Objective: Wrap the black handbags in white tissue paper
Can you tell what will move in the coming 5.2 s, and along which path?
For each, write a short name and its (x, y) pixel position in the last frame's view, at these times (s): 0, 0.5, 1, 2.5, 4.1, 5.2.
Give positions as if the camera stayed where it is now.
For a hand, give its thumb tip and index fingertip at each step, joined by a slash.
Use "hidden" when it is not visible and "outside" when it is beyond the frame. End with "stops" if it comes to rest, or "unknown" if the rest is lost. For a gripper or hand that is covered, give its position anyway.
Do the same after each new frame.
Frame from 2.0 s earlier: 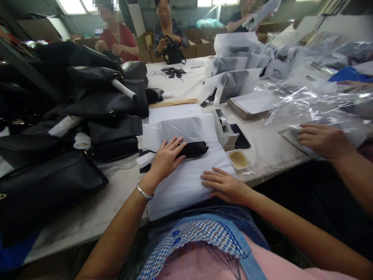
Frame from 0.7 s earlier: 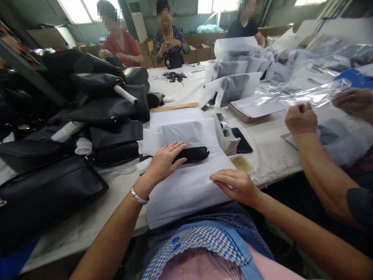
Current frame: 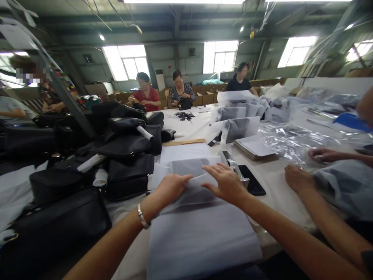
white tissue paper sheet: (192, 187) (191, 180) (191, 179) (190, 177) (194, 179) (193, 179)
left hand: (185, 185)/(192, 177) (184, 177)/(181, 178) (182, 174)/(180, 174) (179, 173)/(175, 174) (191, 181)/(194, 173) (191, 182)/(194, 173)
right hand: (203, 182)/(202, 167) (199, 177)/(198, 175) (205, 175)/(200, 174) (203, 171)/(200, 170) unknown

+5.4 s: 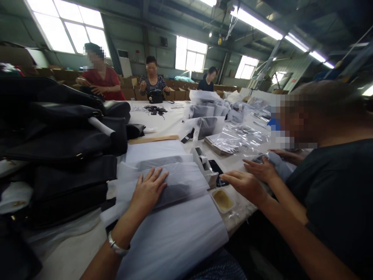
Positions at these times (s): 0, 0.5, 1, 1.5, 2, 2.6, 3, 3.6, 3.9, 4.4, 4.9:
black handbag: (165, 180) (165, 180) (165, 180) (165, 180) (165, 180) (165, 180) (165, 180) (165, 180) (165, 180) (163, 182) (167, 170)
white tissue paper sheet: (167, 180) (168, 181) (166, 181) (167, 180) (166, 181) (167, 180) (165, 181) (161, 184) (161, 184) (163, 179) (168, 167)
piece of clear tape: (220, 176) (175, 166) (173, 164) hidden hidden hidden hidden hidden hidden hidden hidden
piece of clear tape: hidden hidden hidden hidden (214, 168) (221, 181) (193, 176) (150, 172) (151, 172) hidden hidden
left hand: (165, 183)/(168, 173) (164, 183)/(168, 173) (164, 183)/(168, 173) (164, 183)/(168, 173) (165, 183)/(168, 173) (164, 183)/(168, 173) (150, 177)/(159, 165) (145, 175)/(139, 157) (145, 175)/(140, 158) (161, 162)/(162, 151) (150, 148)/(151, 142)
right hand: (227, 179)/(219, 178) (176, 168)/(180, 166) (178, 159)/(181, 152) (211, 166)/(210, 169) (219, 173)/(216, 172) (223, 182)/(220, 182) (196, 178)/(193, 178) (150, 172)/(154, 169) (150, 168)/(158, 159) (172, 195)/(166, 177) (177, 180)/(165, 162)

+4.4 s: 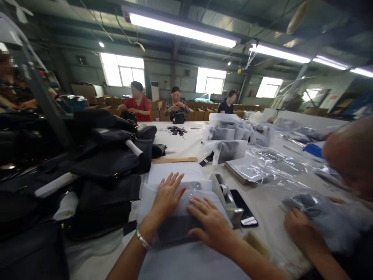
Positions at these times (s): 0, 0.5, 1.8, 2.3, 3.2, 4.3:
black handbag: (182, 212) (187, 198) hidden hidden (182, 168) (220, 142)
white tissue paper sheet: (182, 208) (193, 191) hidden hidden (186, 160) (219, 142)
tissue-wrapped handbag with tag: (228, 151) (228, 151) (228, 144) (226, 139) (226, 144) (226, 144)
left hand: (182, 189)/(182, 177) (173, 175)/(173, 167) unknown
right hand: (191, 230)/(186, 207) (197, 211)/(185, 189) (216, 152)/(218, 152) (212, 144)/(214, 144) (206, 163)/(205, 152) (228, 144)/(228, 142)

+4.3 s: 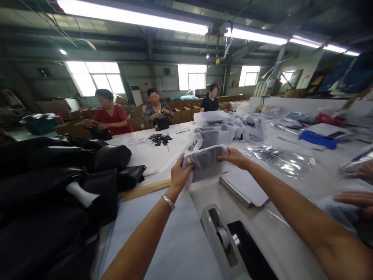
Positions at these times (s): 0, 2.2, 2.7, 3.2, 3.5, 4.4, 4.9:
black handbag: (205, 162) (207, 174) stops
white tissue paper sheet: (205, 160) (207, 173) stops
right hand: (217, 159)/(217, 154) (189, 203)/(184, 190) unknown

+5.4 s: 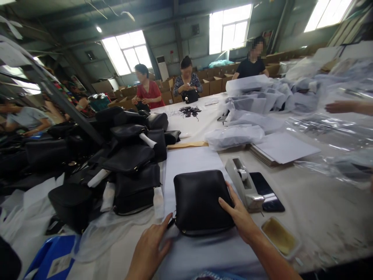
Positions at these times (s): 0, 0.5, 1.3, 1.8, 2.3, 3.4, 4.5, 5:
black handbag: (203, 201) (198, 196) stops
white tissue paper sheet: (195, 163) (195, 163) (195, 163) (195, 163) (195, 163) (183, 163) stops
left hand: (166, 240)/(170, 214) (167, 214)/(175, 199) (202, 211)/(203, 194) (199, 212)/(202, 193) (204, 212)/(202, 194) (198, 198)/(202, 194) (205, 212)/(202, 194) (205, 211)/(201, 194)
right hand: (221, 198)/(226, 181) (212, 191)/(218, 177) (269, 237)/(270, 225) (251, 198)/(250, 195) (196, 155)/(195, 151) (197, 150)/(196, 151) (196, 153)/(198, 152) (197, 150)/(199, 149)

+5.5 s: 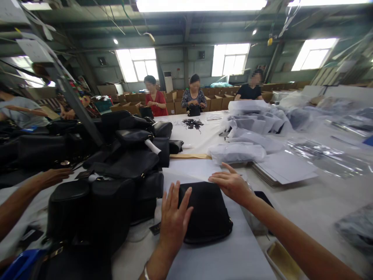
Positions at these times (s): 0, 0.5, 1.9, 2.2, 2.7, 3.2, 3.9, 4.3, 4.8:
white tissue paper sheet: (195, 177) (203, 202) (209, 264) (214, 279) (208, 224) (204, 217) (205, 215) stops
left hand: (187, 205)/(190, 189) (182, 217)/(186, 220) (205, 238)/(205, 217) (207, 229)/(204, 213) (197, 218)/(197, 215) (190, 212)/(193, 212) (194, 203)/(193, 202) (192, 201)/(198, 192) (204, 215)/(209, 204)
right hand: (217, 181)/(208, 182) (223, 213)/(212, 212) outside (238, 257)/(234, 255) (221, 212)/(219, 206) (217, 206)/(211, 205) (215, 200)/(214, 198) (214, 195)/(216, 195) (256, 200)/(255, 195)

